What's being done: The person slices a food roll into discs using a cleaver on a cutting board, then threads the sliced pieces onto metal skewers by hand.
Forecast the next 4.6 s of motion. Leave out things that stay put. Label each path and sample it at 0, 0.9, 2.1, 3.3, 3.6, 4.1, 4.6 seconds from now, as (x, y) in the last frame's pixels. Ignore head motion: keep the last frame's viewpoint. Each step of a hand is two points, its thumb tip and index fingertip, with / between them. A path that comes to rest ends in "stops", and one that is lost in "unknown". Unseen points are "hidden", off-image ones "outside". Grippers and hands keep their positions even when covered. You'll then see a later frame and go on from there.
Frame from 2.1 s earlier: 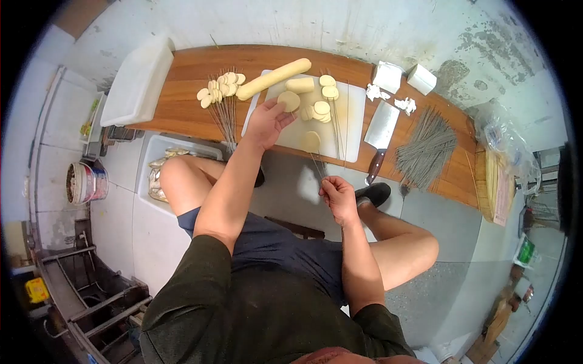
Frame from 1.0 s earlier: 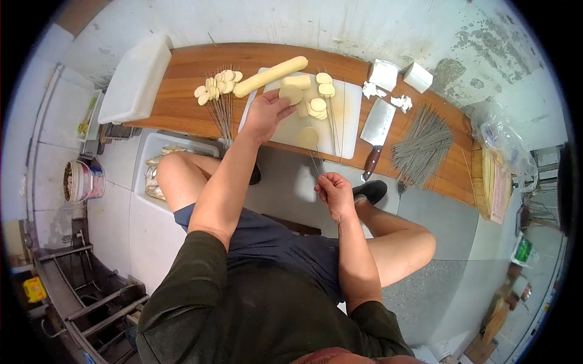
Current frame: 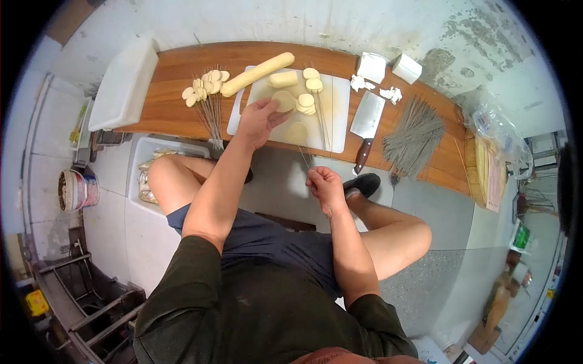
round yellow food slice: (283, 101) (286, 105) (292, 110) (271, 90) (253, 75) (248, 71) (251, 71)
round yellow food slice: (296, 133) (296, 131) (300, 135) (281, 108) (264, 93) (257, 88) (260, 90)
pair of metal skewers: (302, 147) (302, 145) (305, 145) (292, 135) (284, 131) stops
left hand: (276, 100)/(284, 100) (277, 99)/(284, 101) (286, 105)/(292, 104) (275, 99)/(283, 97) (261, 85)/(267, 79) stops
right hand: (311, 171)/(309, 174) (309, 170)/(307, 172) (310, 167)/(308, 169) (316, 165)/(314, 161) (308, 169)/(307, 163) (306, 173)/(304, 167) (305, 172)/(304, 168)

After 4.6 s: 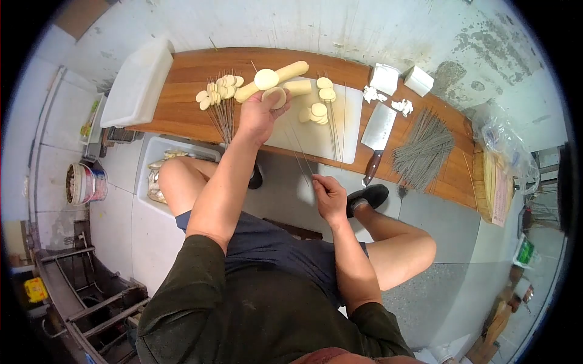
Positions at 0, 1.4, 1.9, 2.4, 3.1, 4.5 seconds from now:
round yellow food slice: (266, 79) (278, 89) (279, 89) (282, 90) (278, 91) (285, 102)
round yellow food slice: (275, 98) (287, 108) (288, 108) (291, 111) (287, 112) (293, 121)
left hand: (277, 92)/(282, 87) (289, 100)/(291, 95) (288, 100)/(293, 98) (288, 101)/(295, 97) (282, 94)/(289, 91) (290, 104)/(295, 102)

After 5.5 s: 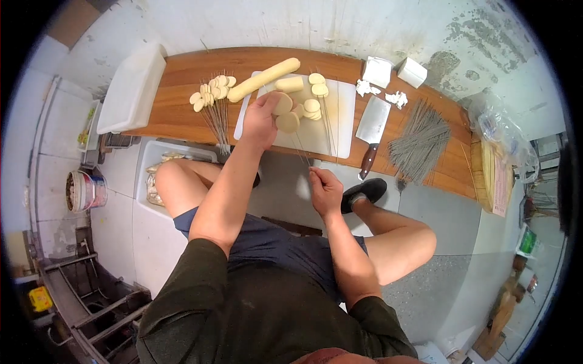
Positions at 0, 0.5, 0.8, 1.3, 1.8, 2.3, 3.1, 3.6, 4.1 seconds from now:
round yellow food slice: (281, 103) (286, 107) (292, 114) (294, 122) (317, 80) (311, 76) stops
round yellow food slice: (288, 122) (290, 126) (295, 132) (296, 139) (319, 91) (313, 86) stops
pair of metal skewers: (296, 139) (297, 141) (300, 146) (301, 152) (325, 111) (324, 119) stops
round yellow food slice: (299, 110) (299, 110) (299, 110) (299, 110) (299, 110) (298, 109) (289, 116) (285, 115) (290, 113)
left hand: (277, 95)/(285, 94) (281, 98)/(291, 99) (287, 106)/(295, 107) (289, 111)/(296, 112) (281, 103)/(281, 104) (299, 116)/(299, 104) (290, 115)/(286, 113) (288, 114)/(284, 112) (293, 114)/(289, 108)
right hand: (313, 173)/(312, 169) (313, 173)/(313, 170) (313, 173)/(313, 170) (310, 173)/(310, 169) (330, 129)/(328, 134) (339, 124)/(342, 128) (412, 135)/(421, 147) (422, 143)/(421, 148) (353, 137)/(356, 138)

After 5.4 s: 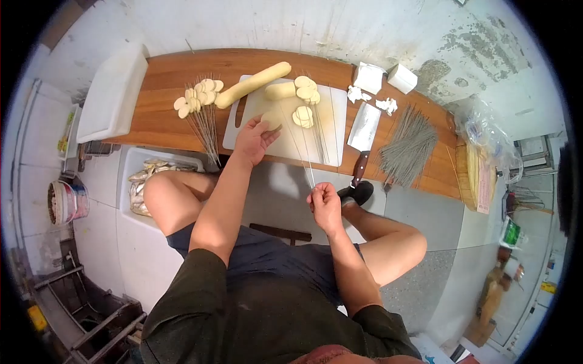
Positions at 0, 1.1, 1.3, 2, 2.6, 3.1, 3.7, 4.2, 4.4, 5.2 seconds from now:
round yellow food slice: (271, 120) (266, 107) (264, 104) (262, 103) (262, 100) (263, 101) (269, 105) (273, 108) (275, 111) (279, 117)
left hand: (267, 121)/(269, 117) (254, 109)/(261, 102) (257, 109)/(261, 101) (258, 106)/(262, 99) (259, 106)/(261, 97) (259, 105)/(261, 97) (265, 109)/(269, 102) (265, 108)/(272, 106) (267, 109)/(274, 107) (271, 112)/(277, 111)

